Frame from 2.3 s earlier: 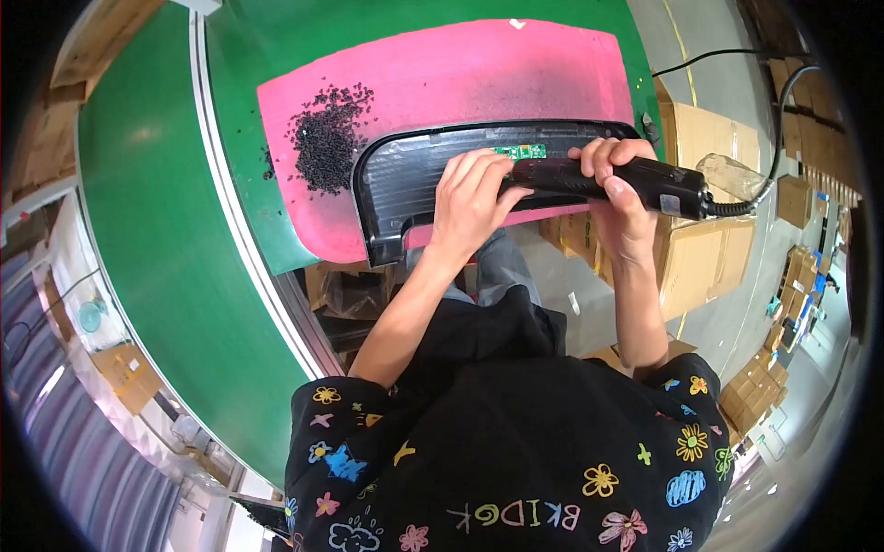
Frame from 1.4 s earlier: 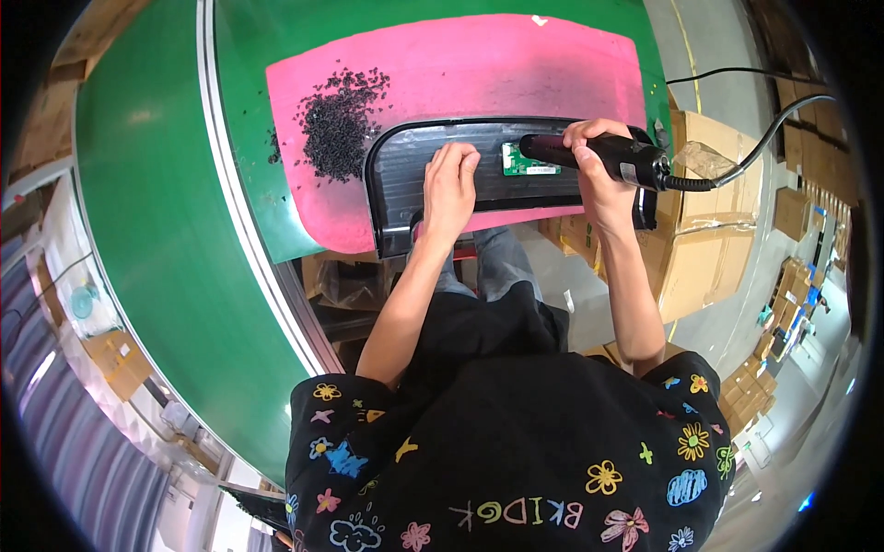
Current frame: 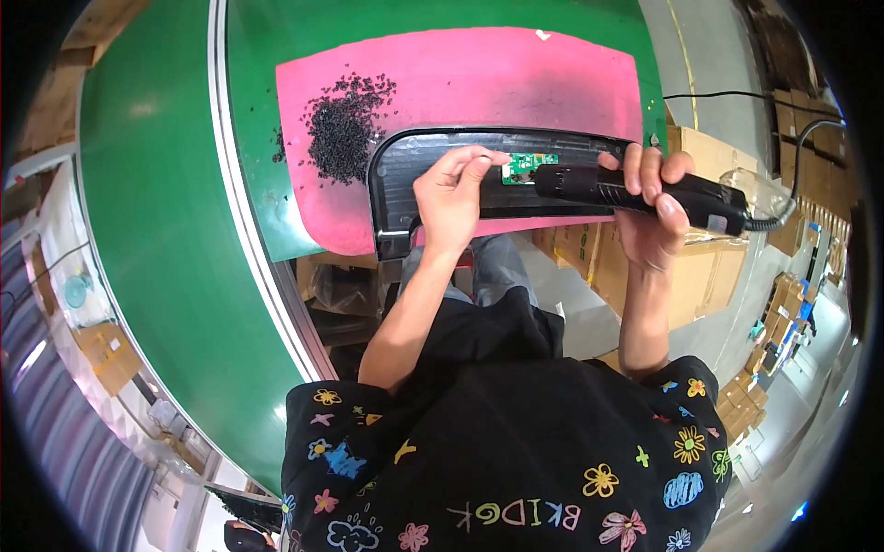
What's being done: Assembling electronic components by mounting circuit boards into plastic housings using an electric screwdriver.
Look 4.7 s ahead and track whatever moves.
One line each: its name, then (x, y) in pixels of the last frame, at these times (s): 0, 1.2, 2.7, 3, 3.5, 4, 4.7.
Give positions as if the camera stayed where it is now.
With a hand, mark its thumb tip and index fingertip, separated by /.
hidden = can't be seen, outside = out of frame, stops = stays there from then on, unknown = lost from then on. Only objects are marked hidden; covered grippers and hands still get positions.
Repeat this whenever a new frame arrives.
black corded electric screwdriver: (638, 192) (612, 211) (604, 191) (618, 201) (626, 203) (615, 192) (616, 174)
left hand: (493, 160)/(499, 156) (494, 179)/(497, 174) (502, 187)/(503, 178) (515, 188)/(519, 180) (510, 184)/(500, 146) (504, 185)/(498, 152) (377, 202)/(360, 205)
right hand: (662, 204)/(671, 178) (602, 222)/(618, 203) (591, 198)/(604, 179) (613, 210)/(624, 190) (613, 198)/(627, 188) (605, 186)/(619, 176) (604, 171)/(614, 160)

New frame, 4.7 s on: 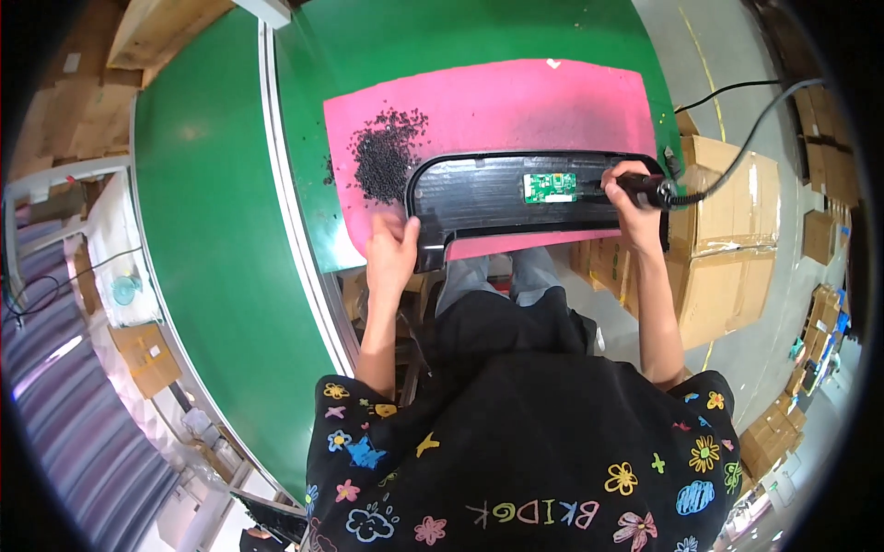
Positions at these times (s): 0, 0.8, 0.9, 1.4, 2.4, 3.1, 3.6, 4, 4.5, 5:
black plastic housing with green circuit board: (532, 193) (338, 261) (237, 299) (236, 425) (227, 427) (227, 427) (257, 431) (287, 436) (279, 446) (279, 446)
black corded electric screwdriver: (633, 189) (597, 69) (606, 71) stops
pile of small black screws: (383, 159) (383, 159) (383, 159) (364, 177) (385, 177) (351, 180) (368, 183) (368, 188) (372, 181) (381, 189)
left hand: (413, 223)/(399, 226) (303, 412)/(295, 381) (291, 426)/(283, 399) (283, 438)/(277, 424) (386, 155)/(387, 146) (400, 151)/(400, 145) (325, 439)/(302, 442) (337, 433)/(340, 432) (331, 219)/(327, 193) (379, 139)/(376, 134)
right hand: (611, 183)/(619, 173) (621, 24)/(611, 4) (467, 74)/(463, 55) (384, 132)/(387, 120) (407, 163)/(402, 149) (415, 144)/(410, 136) (377, 146)/(362, 127) (365, 165)/(361, 155) (403, 140)/(400, 122) (490, 215)/(492, 193)

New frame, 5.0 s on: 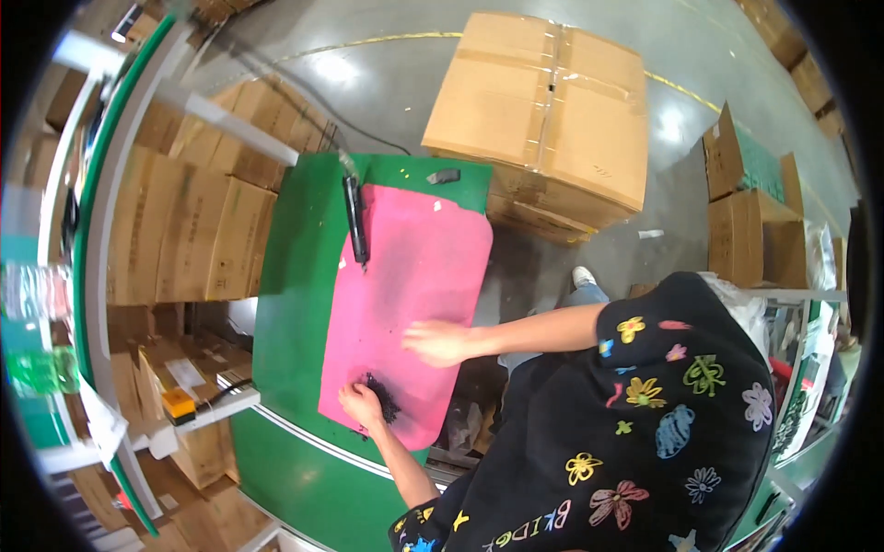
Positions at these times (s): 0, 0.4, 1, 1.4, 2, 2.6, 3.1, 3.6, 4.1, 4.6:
small dark box cutter: (445, 177) (445, 177) (563, 80) (642, 26) (765, 66) (798, 80) (808, 120) (814, 152) (834, 180) (838, 222)
left hand: (360, 378)/(357, 377) (421, 223)/(405, 206) (434, 121)/(417, 115) (640, 36)/(629, 28) (762, 67)/(762, 63) unknown
right hand: (425, 353)/(413, 344) (644, 254)/(638, 249) (705, 348)/(703, 345) (743, 169)/(738, 166) (766, 67)/(759, 60) (800, 82)/(796, 78) (775, 129)/(771, 134) (813, 151)/(810, 149) (834, 181)/(832, 179) (839, 224)/(835, 224)

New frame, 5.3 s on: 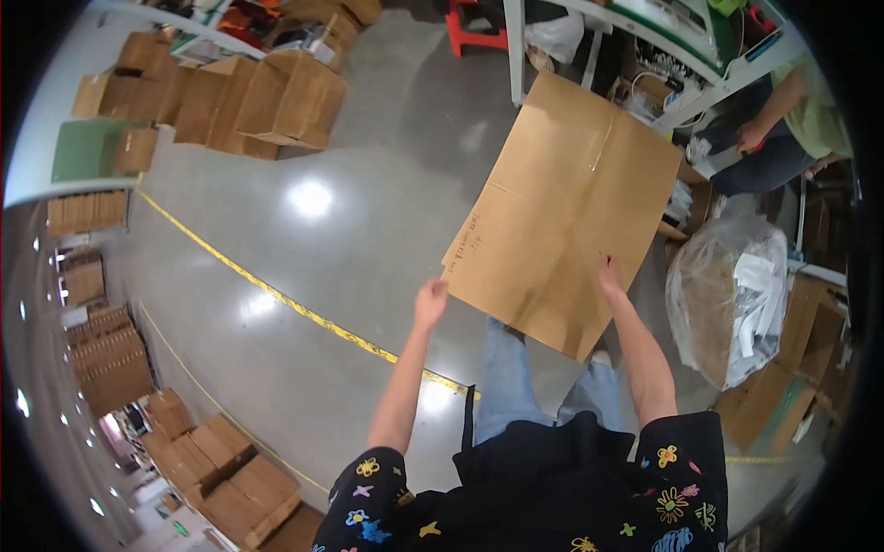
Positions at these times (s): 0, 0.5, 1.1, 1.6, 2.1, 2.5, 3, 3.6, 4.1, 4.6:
small dark box cutter: (608, 262) (617, 172) (606, 137) (578, 228) (537, 326) (571, 254) (573, 256) (518, 285) (537, 334) (524, 261)
large cardboard box of circuit boards: (566, 214) (571, 214) (568, 214) (558, 215) (549, 217) (548, 210) (527, 198) (514, 197) (526, 203) (519, 201)
left hand: (442, 290)/(440, 285) (518, 223)/(474, 199) (515, 227)/(463, 206) (517, 222)/(465, 199) (511, 214)/(457, 192) (526, 286)/(546, 270) (425, 263)/(432, 260) (484, 260)/(464, 208) (483, 260)/(478, 210) (495, 252)/(485, 206)
right hand: (599, 254)/(601, 257) (612, 173)/(622, 173) (607, 133)/(614, 126) (554, 254)/(560, 252) (531, 328)/(541, 326) (567, 266)/(584, 255) (569, 266)/(585, 256) (528, 283)/(529, 280) (553, 335)/(557, 335) (530, 265)/(539, 262)

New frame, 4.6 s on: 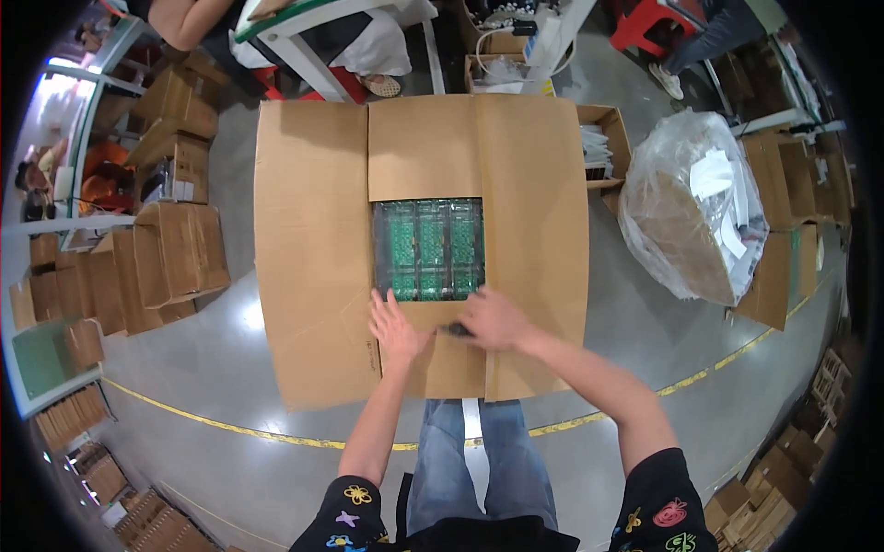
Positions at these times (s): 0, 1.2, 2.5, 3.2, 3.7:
small dark box cutter: (457, 330) (632, 305) (580, 474) (659, 441) (698, 442)
large cardboard box of circuit boards: (428, 248) (482, 257) (465, 235) stops
clear plastic tray lid: (430, 248) (430, 248) (501, 291) hidden hidden
left hand: (425, 328)/(388, 289) (437, 341)/(417, 316) (438, 410)/(426, 417) unknown
right hand: (465, 331)/(475, 321) (628, 315)/(632, 286) (579, 472)/(580, 467) (662, 440)/(658, 439) (702, 434)/(699, 435)

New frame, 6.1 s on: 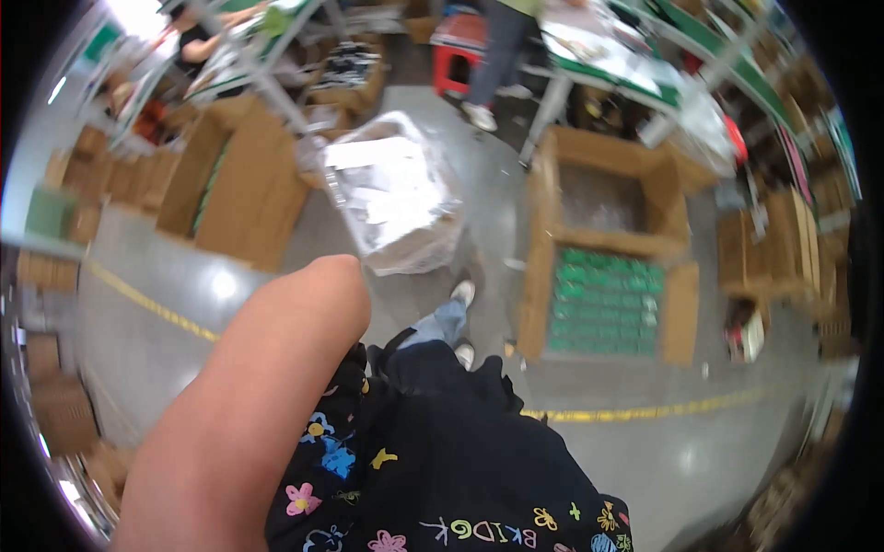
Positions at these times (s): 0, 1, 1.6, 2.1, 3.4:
small dark box cutter: hidden (270, 245) (210, 203) (225, 219) (185, 199)
left hand: outside (67, 479)/(70, 478) (28, 356)/(30, 355) (25, 321)/(27, 323) (135, 145)/(138, 146)
right hand: (524, 408)/(522, 412) (262, 253)/(270, 253) (205, 208)/(211, 213) (219, 223)/(226, 222) (179, 198)/(187, 204)

